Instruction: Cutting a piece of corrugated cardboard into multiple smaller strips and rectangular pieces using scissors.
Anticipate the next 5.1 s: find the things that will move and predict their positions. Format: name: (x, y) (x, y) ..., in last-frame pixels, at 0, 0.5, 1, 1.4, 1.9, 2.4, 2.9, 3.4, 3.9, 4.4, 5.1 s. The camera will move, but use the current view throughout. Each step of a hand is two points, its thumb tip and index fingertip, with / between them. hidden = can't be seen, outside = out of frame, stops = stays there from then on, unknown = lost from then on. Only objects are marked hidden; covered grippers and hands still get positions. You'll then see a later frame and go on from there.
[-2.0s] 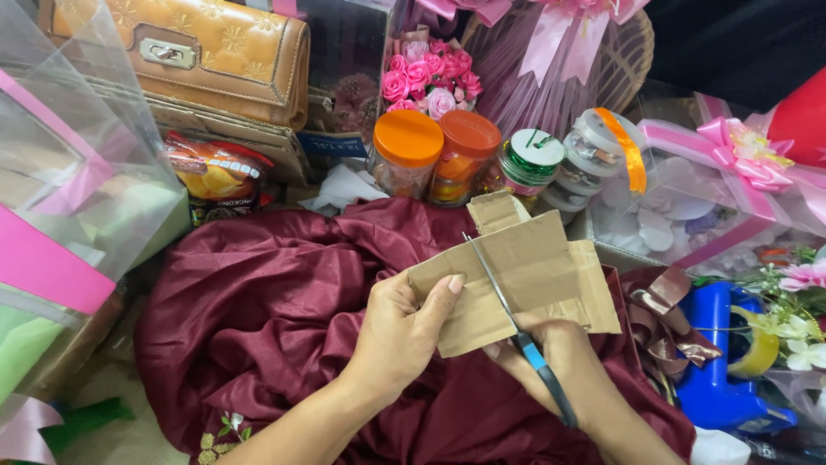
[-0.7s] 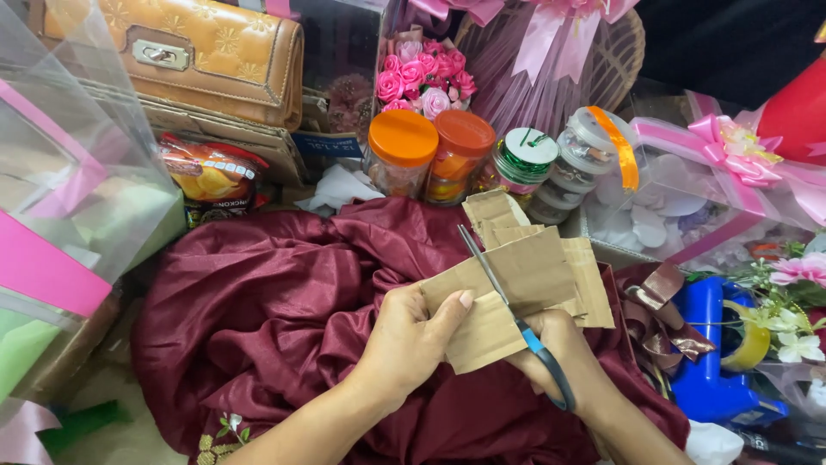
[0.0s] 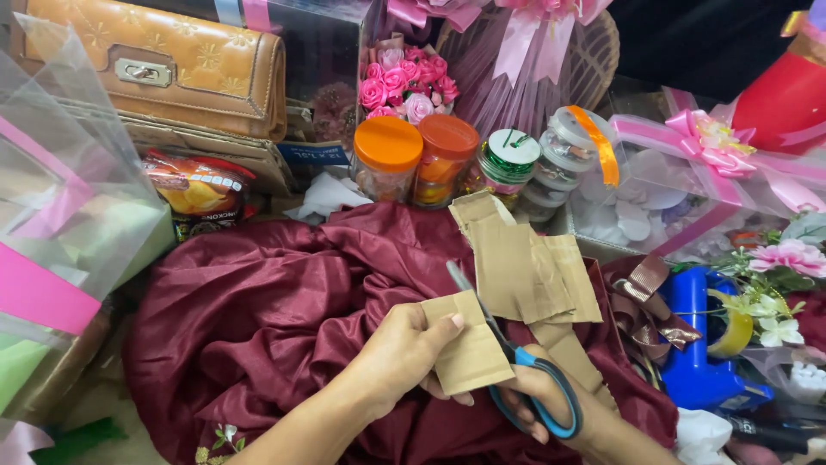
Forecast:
blue-handled scissors: (507, 351) (563, 351) (627, 364) (601, 359) (613, 337) (635, 323) (589, 257) (516, 316) (513, 325) stops
small cardboard piece: (465, 342) (427, 298) (481, 196) (484, 172) (419, 255) stops
small cardboard square: (503, 269) (503, 269) (509, 204) (513, 160) (461, 259) stops
cardboard rectangle: (542, 275) (542, 275) (542, 275) (542, 275) (542, 275) (544, 282) (470, 149) (460, 212) (471, 226) stops
left hand: (460, 317)/(481, 339) (431, 280)/(439, 278) (484, 181)/(473, 180) (492, 160)/(486, 153) (484, 247)/(455, 198) (539, 291)/(540, 214) (426, 145)/(418, 136) (426, 234)/(416, 214) (440, 248)/(432, 229) (444, 251)/(432, 225) (446, 253)/(434, 223)
right hand: (487, 371)/(518, 405) (547, 371)/(554, 399) (597, 375)/(600, 396) (584, 372)/(579, 392) (589, 343)/(575, 369) (611, 324)/(589, 343) (570, 253)/(541, 264) (486, 327)/(487, 327) (482, 337)/(498, 338) (485, 333)/(513, 343) (485, 331)/(524, 347)

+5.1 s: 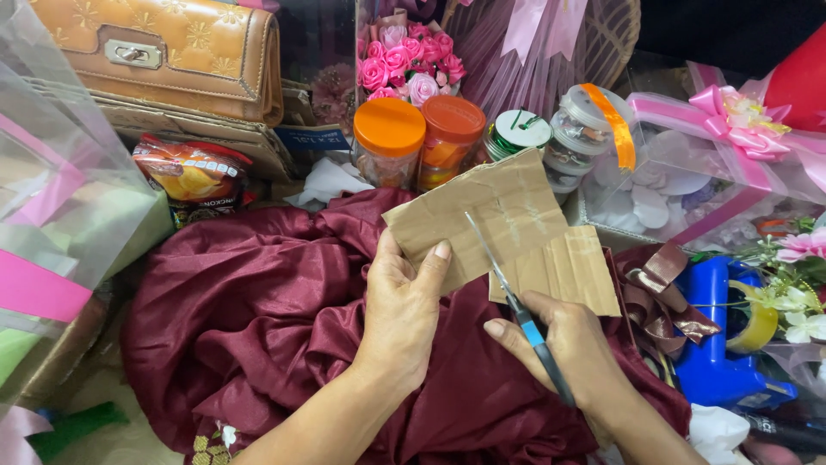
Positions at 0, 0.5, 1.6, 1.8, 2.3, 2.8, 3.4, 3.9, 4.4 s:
blue-handled scissors: (524, 320) (526, 322) (535, 319) (533, 316) (532, 313) (534, 307) (514, 320) (595, 354) (675, 329)
cardboard rectangle: (474, 221) (478, 242) (482, 271) (482, 291) (486, 298) (487, 299) (469, 326) (446, 240) (488, 255)
creased cardboard square: hidden hidden hidden hidden hidden (557, 260) (547, 290) (422, 218) (422, 218)
left hand: (446, 244)/(434, 213) (445, 235)/(446, 231) (464, 252)/(470, 237) (476, 267)/(487, 262) (481, 273)/(485, 261) (479, 270)/(484, 265) (470, 297)/(478, 288) (457, 221)/(442, 204) (501, 237)/(484, 216)
right hand: (488, 325)/(530, 342) (491, 329)/(528, 342) (497, 327)/(533, 348) (500, 329)/(524, 347) (514, 341)/(523, 355) (493, 317)/(547, 365) (496, 335)/(521, 365) (567, 360)/(556, 389) (651, 336)/(626, 364)

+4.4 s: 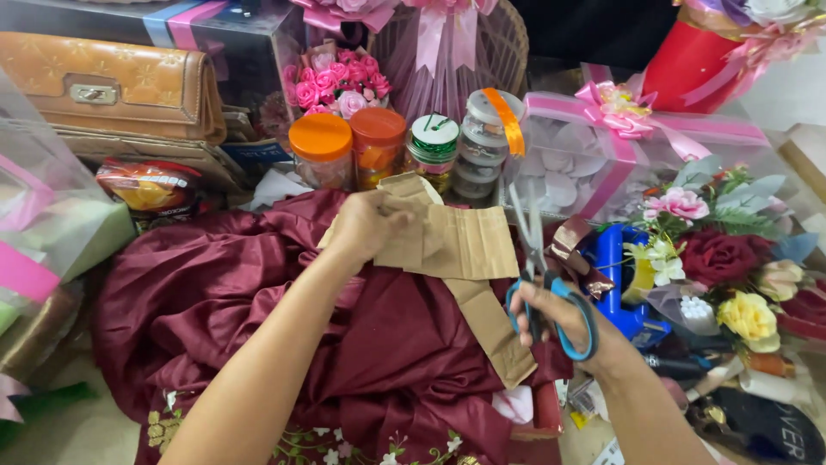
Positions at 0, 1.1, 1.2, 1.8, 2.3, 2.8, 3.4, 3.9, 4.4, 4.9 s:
blue-handled scissors: (542, 278) (576, 248) (580, 259) (549, 329) (465, 324) (476, 283) (503, 266) (530, 265) (548, 274) (549, 280)
cardboard rectangle: (401, 235) (330, 213) (330, 213) (330, 213) (330, 213) (330, 213) (330, 213) (370, 232) (378, 190) (372, 227)
creased cardboard square: (292, 192) (292, 192) (292, 192) (292, 192) (292, 192) (292, 192) (292, 192) (348, 201) (383, 207) (350, 217)
large cardboard sheet: (462, 243) (444, 238) (432, 249) (390, 225) (360, 201) (217, 148) (247, 300) (246, 308) stops
long cardboard strip: (472, 294) (472, 294) (472, 294) (472, 294) (472, 294) (448, 273) (478, 248) (492, 247) (501, 248) (505, 251)
left hand: (413, 220)/(401, 205) (383, 241)/(377, 233) (384, 264)/(389, 237) (364, 257)/(383, 243) (336, 241)/(350, 228) (208, 204)/(218, 176) (207, 274)/(178, 202) (381, 244)/(361, 211) (355, 206)/(369, 206) (319, 226)/(321, 216)
right hand: (521, 284)/(512, 312) (518, 260)/(527, 241) (512, 275)/(524, 254) (519, 339)/(521, 327) (434, 332)/(445, 331) (448, 288)/(484, 278) (479, 274)/(512, 251) (497, 275)/(510, 255) (538, 292)/(512, 266) (514, 286)/(535, 262)

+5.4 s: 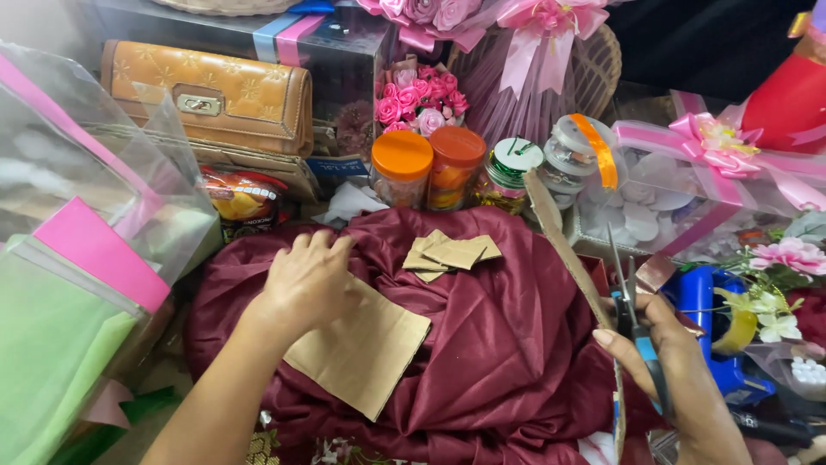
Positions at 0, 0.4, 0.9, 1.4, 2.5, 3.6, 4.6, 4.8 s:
blue-handled scissors: (635, 327) (626, 321) (625, 318) (622, 320) (630, 348) (613, 359) (549, 359) (550, 359)
cardboard rectangle: (457, 253) (467, 251) (468, 237) (484, 237) (474, 239) stops
creased cardboard square: (435, 242) (485, 248) (465, 244) hidden hidden hidden hidden hidden
long cardboard strip: (590, 294) (582, 287) (582, 285) (581, 283) (394, 228) (393, 297) (492, 325) (506, 333)
left hand: (363, 302)/(348, 245) (473, 290)/(472, 231) (471, 269)/(460, 238) (489, 254)/(468, 215) (388, 222)/(405, 191) (387, 251)/(417, 252) (498, 313)/(511, 299) (510, 321)/(523, 310)
right hand: (600, 334)/(605, 305) (588, 328)/(600, 305) (587, 323)/(590, 290) (586, 327)/(612, 295) (588, 345)/(585, 313) (586, 378)/(573, 356) (529, 368)/(525, 359) (548, 370)/(523, 351)

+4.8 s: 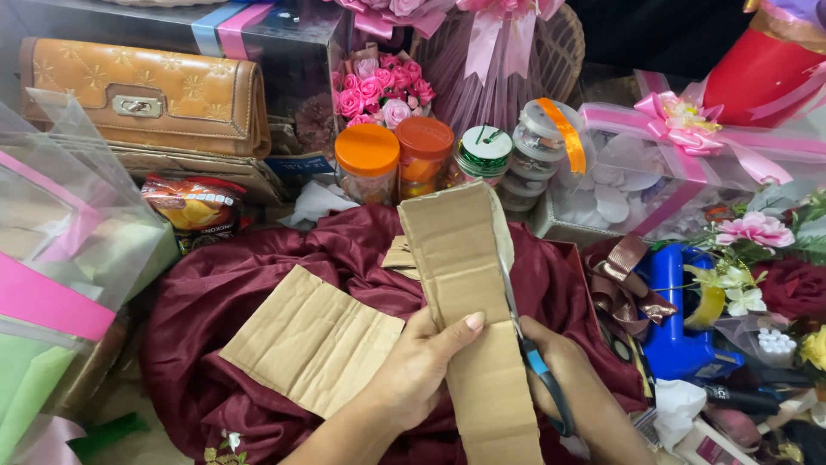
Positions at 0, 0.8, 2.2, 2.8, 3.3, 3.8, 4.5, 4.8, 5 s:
blue-handled scissors: (527, 349) (522, 346) (542, 337) (538, 333) (512, 355) (502, 350) (488, 322) (495, 331) (496, 330)
long cardboard strip: (478, 329) (470, 335) (494, 361) (498, 369) (473, 393) stops
thin cardboard scrap: hidden hidden (533, 285) (532, 291) hidden hidden (728, 343) hidden hidden
left hand: (481, 317)/(495, 303) (452, 289)/(455, 270) (482, 311)/(497, 305) (485, 320)/(499, 314) (484, 298)/(487, 285) (476, 296)/(481, 296) (659, 357)/(693, 352) unknown
right hand: (525, 361)/(500, 343) (503, 329)/(507, 340) (532, 323)/(516, 336) (530, 330)/(516, 342) (507, 350)/(524, 352) (519, 352)/(528, 348) (493, 345)/(520, 346) (483, 345)/(526, 347) (481, 342)/(523, 344)

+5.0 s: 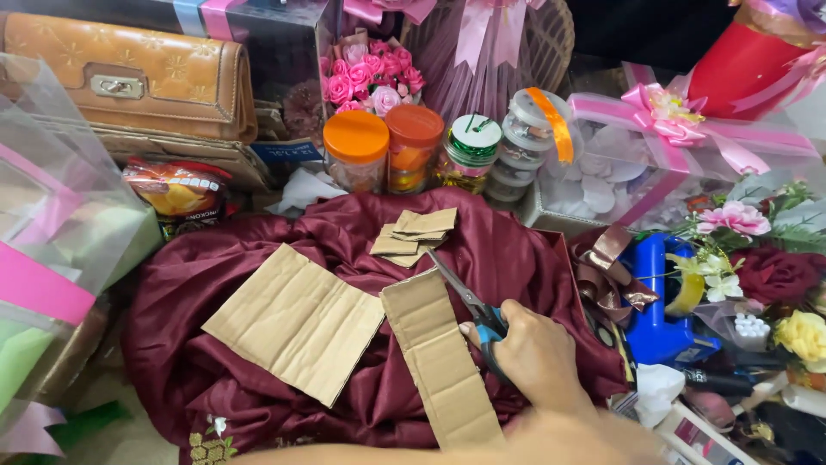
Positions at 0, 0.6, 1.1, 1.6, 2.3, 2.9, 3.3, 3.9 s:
blue-handled scissors: (480, 318) (499, 316) (544, 302) (555, 338) (539, 346) (529, 351) (532, 359) (536, 370)
long cardboard strip: (443, 368) (465, 379) (487, 364) (369, 332) (380, 349) (379, 353) (403, 366) (419, 373)
left hand: (644, 367)/(659, 337) (432, 303)/(418, 307) (474, 349)/(484, 330) (391, 292)/(375, 303) (411, 319)/(385, 327) (414, 321)/(384, 330) (434, 336)/(406, 346) (441, 347)/(418, 356)
right hand: (466, 330)/(507, 331) (468, 332)/(472, 334) (501, 312)/(497, 324) (525, 361)/(557, 346) (508, 373)/(535, 342) (501, 364)/(552, 366) (504, 377)/(544, 372) (508, 387)/(544, 383)

